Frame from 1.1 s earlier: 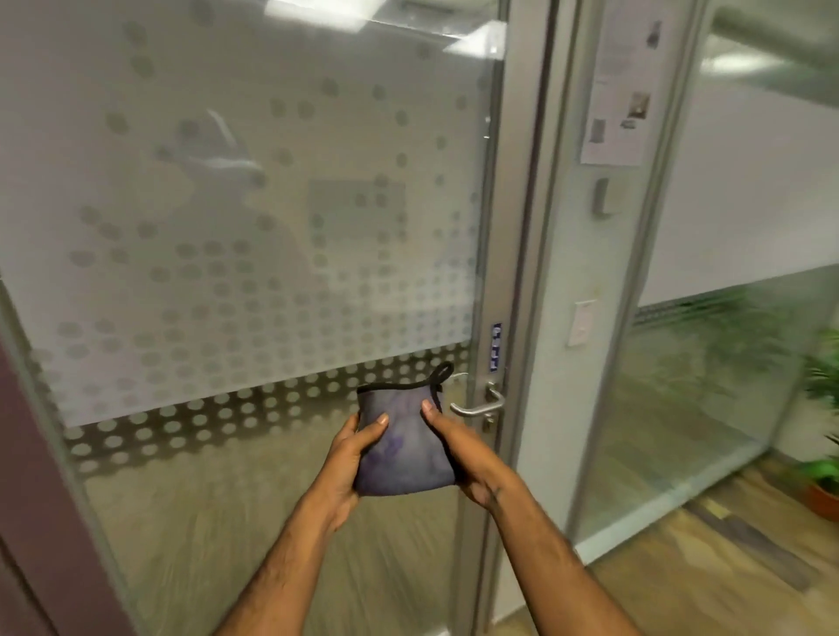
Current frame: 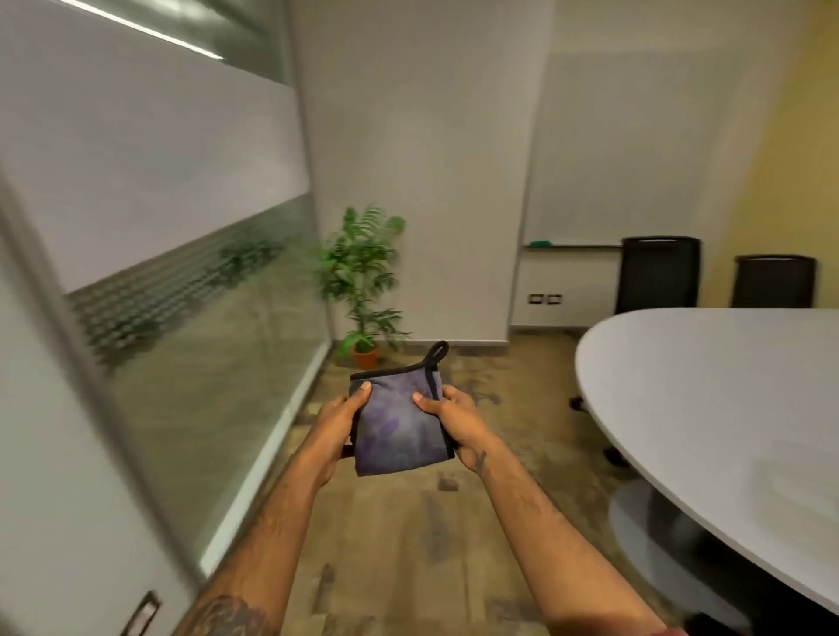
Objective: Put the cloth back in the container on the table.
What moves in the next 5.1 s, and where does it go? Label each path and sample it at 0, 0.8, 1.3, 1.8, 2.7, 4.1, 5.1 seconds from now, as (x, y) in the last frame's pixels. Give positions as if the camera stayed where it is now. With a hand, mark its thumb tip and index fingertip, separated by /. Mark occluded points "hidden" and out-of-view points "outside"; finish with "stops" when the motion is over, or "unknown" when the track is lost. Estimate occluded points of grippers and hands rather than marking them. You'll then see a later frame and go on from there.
purple-grey cloth with black trim: (399, 420) (686, 448) (830, 480) outside (830, 491) (821, 512) (821, 512)
left hand: (370, 384)/(376, 396) (671, 402)/(673, 416) (804, 428)/(801, 450) (836, 419)/(831, 444) (816, 485)/(801, 461) (838, 479)/(806, 450) (830, 495)/(796, 463)
right hand: (411, 399)/(412, 397) (714, 436)/(715, 440) outside outside outside outside outside

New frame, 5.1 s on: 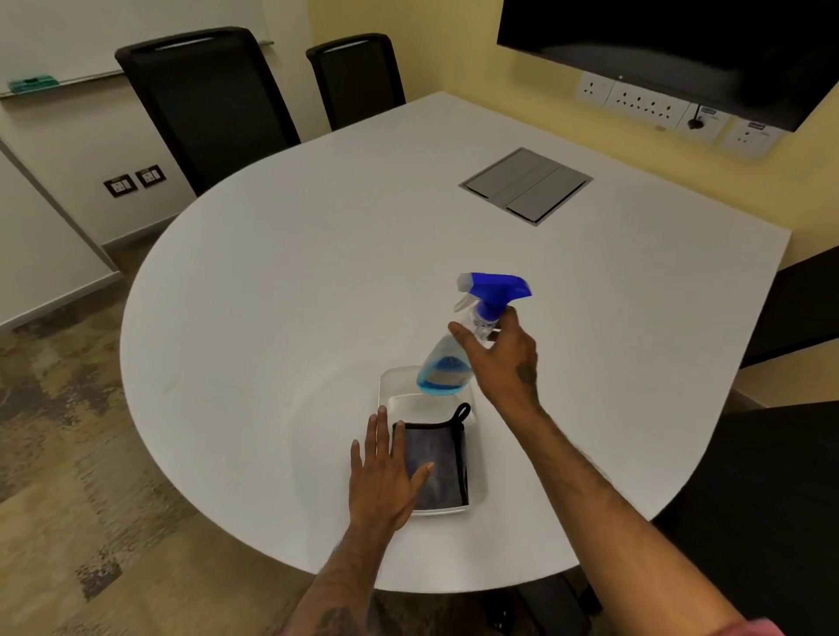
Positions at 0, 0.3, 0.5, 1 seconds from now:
spray bottle with blue trigger head: (464, 341) (440, 363) (436, 375) (429, 375)
right hand: (453, 325)/(481, 315) (423, 356)/(451, 340) (417, 366)/(446, 350) (405, 380)/(436, 354)

